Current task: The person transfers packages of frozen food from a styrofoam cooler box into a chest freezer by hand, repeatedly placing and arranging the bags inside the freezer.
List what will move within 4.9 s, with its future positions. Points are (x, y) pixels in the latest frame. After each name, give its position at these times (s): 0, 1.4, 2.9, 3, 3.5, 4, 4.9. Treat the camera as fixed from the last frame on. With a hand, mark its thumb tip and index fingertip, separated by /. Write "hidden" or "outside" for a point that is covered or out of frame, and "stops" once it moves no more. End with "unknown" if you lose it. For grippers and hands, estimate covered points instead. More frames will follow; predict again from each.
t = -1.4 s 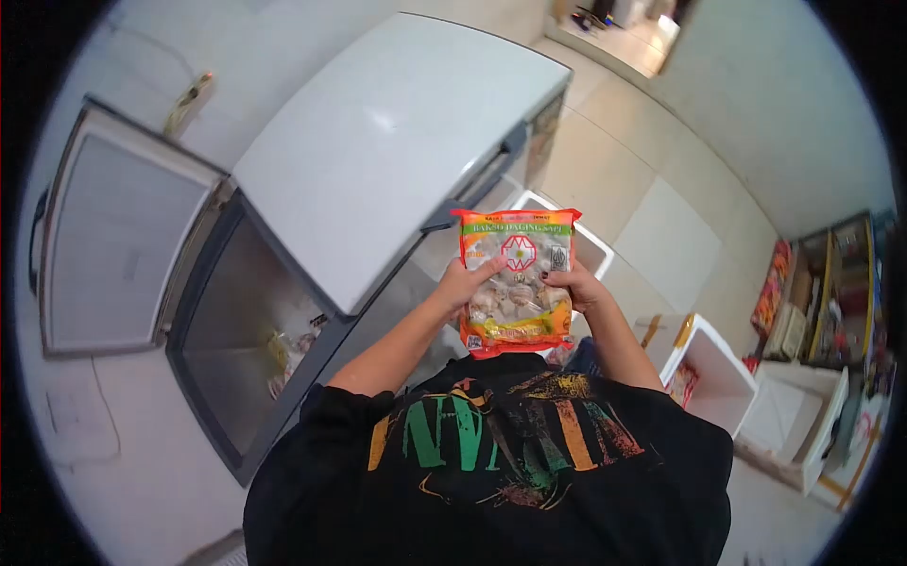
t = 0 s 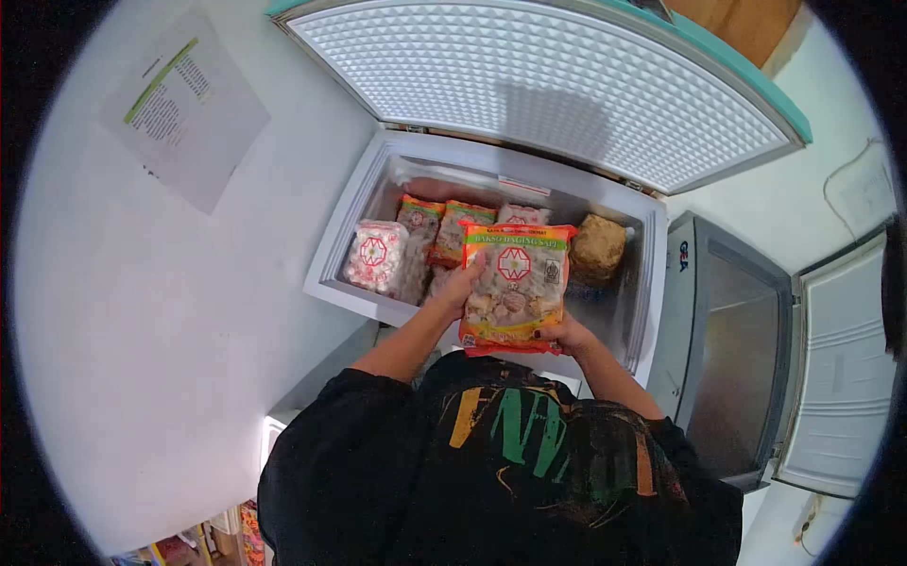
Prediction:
orange-edged meatball packs: (514, 287) (466, 234) hidden (580, 215) hidden hidden hidden
left hand: (481, 253)/(498, 261) (468, 240)/(444, 264) (587, 219)/(621, 223) (610, 240)/(630, 246) (620, 450)/(622, 445) (583, 522)/(584, 518) (500, 511)/(497, 521)
right hand: (538, 333)/(529, 307) (550, 311)/(546, 316) (624, 305)/(601, 293) (612, 323)/(595, 316) (623, 450)/(617, 440) (562, 506)/(559, 503) (501, 507)/(489, 505)

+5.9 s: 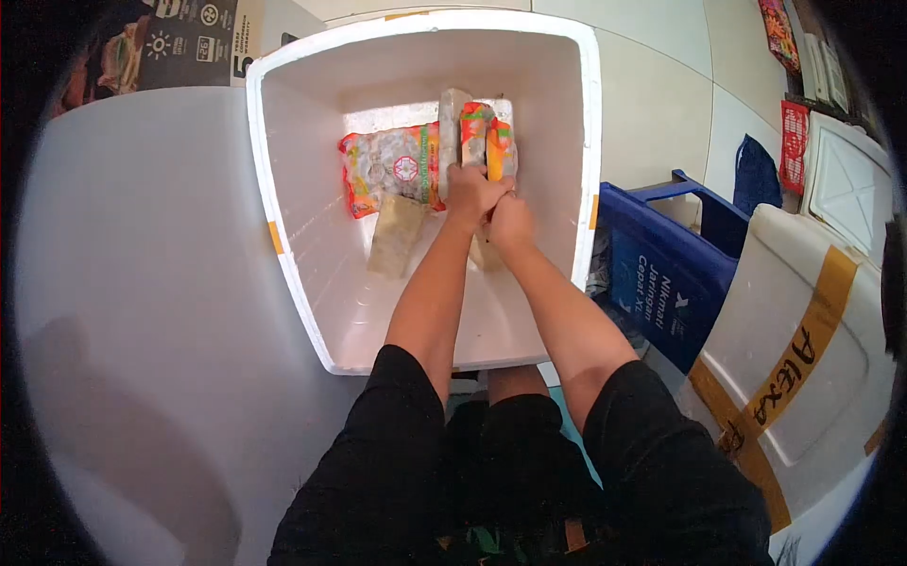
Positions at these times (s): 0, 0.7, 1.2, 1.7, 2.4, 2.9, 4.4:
orange-edged meatball bag: (475, 139) (429, 204) (402, 274) (479, 418) (409, 538) (427, 546) outside
orange-edged meatball bag: (500, 153) (504, 202) (470, 202) hidden hidden hidden hidden
left hand: (508, 181)/(485, 174) (428, 233)/(425, 220) (374, 333)/(373, 325) outside unknown
right hand: (485, 212)/(498, 204) (492, 240)/(510, 239) (457, 251)/(469, 241) outside unknown

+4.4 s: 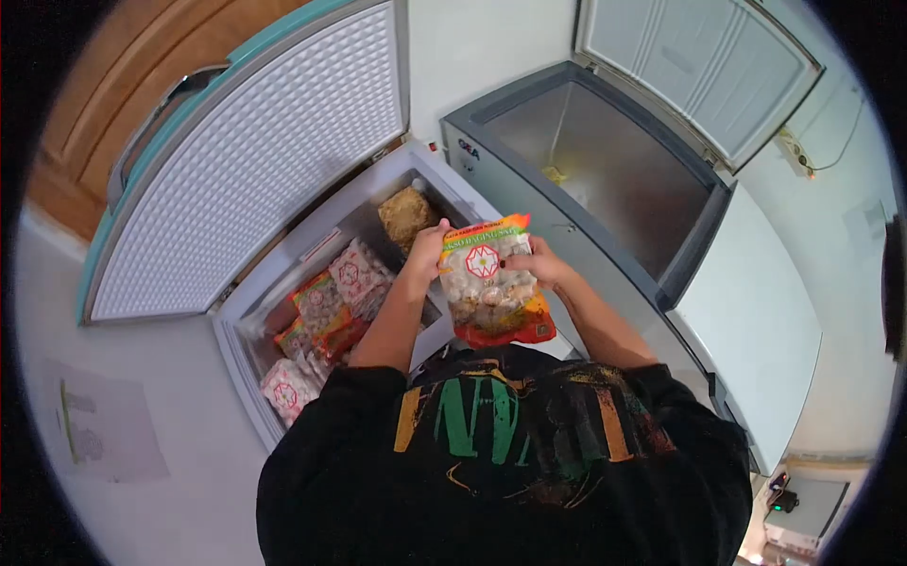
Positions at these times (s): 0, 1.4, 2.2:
orange-edged meatball bag: (493, 280) (446, 273) (342, 331)
left hand: (445, 218)/(458, 232) (432, 307)/(431, 295) (357, 349)/(355, 346)
right hand: (506, 265)/(499, 249) (462, 254)/(461, 242) (350, 318)/(348, 307)

